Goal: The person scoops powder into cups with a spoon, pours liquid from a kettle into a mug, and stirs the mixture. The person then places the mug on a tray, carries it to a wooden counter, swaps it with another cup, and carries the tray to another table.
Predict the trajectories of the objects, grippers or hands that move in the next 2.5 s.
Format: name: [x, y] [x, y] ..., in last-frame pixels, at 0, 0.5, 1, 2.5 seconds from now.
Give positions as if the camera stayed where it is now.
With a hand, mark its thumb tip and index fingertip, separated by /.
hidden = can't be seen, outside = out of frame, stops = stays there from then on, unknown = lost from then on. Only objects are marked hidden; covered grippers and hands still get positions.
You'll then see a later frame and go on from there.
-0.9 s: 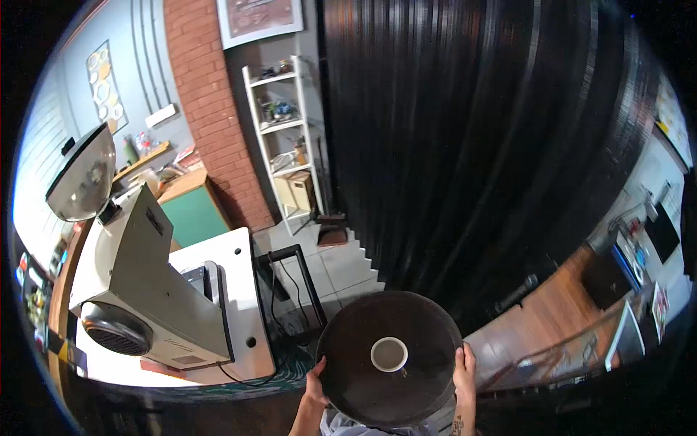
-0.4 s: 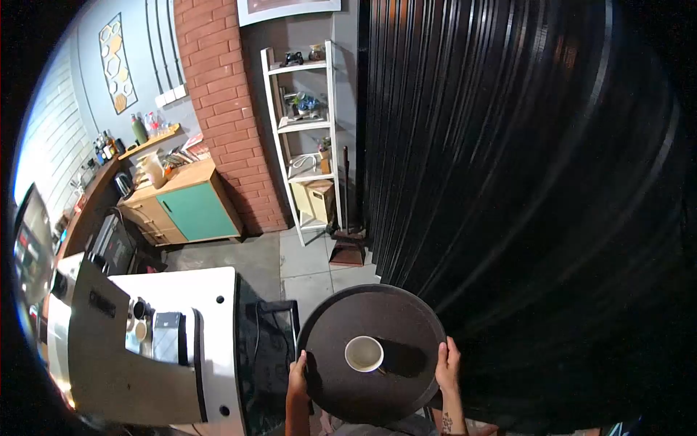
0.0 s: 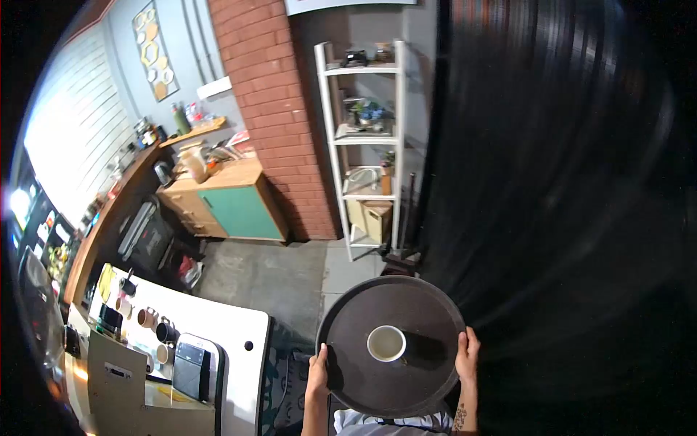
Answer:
round dark brown tray: [392, 347] [347, 243] [273, 208] [228, 179]
dark mug with white interior: [387, 344] [344, 239] [271, 206] [228, 178]
left hand: [321, 343]/[333, 354] [296, 263]/[310, 266] [238, 233]/[252, 237] [209, 195]/[219, 200]
right hand: [460, 336]/[466, 327] [391, 209]/[393, 210] [302, 178]/[300, 180] [240, 165]/[238, 163]

